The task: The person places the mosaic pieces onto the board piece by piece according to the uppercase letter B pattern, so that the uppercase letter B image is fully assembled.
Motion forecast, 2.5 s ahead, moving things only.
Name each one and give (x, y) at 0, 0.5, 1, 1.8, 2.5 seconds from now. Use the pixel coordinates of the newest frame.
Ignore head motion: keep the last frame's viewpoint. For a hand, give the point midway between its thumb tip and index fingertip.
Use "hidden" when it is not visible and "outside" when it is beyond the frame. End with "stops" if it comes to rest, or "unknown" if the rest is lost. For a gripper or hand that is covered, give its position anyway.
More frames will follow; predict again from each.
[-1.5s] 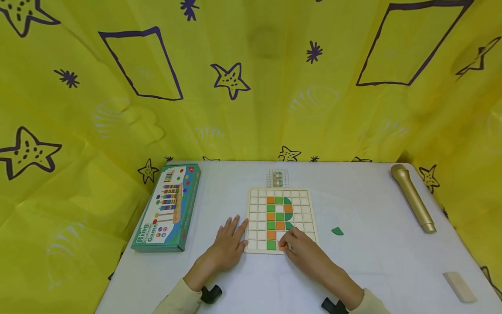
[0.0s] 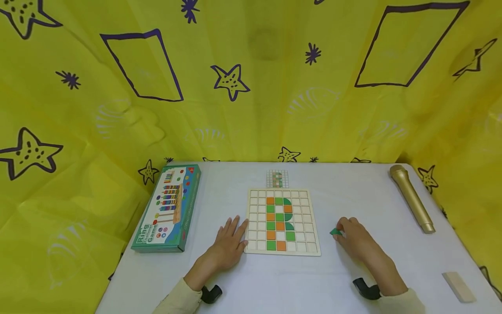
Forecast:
green quarter-circle mosaic tile: (336, 232) (333, 231) (331, 231) (301, 240) hidden
right hand: (340, 235) (331, 234) (332, 234) (305, 244) unknown

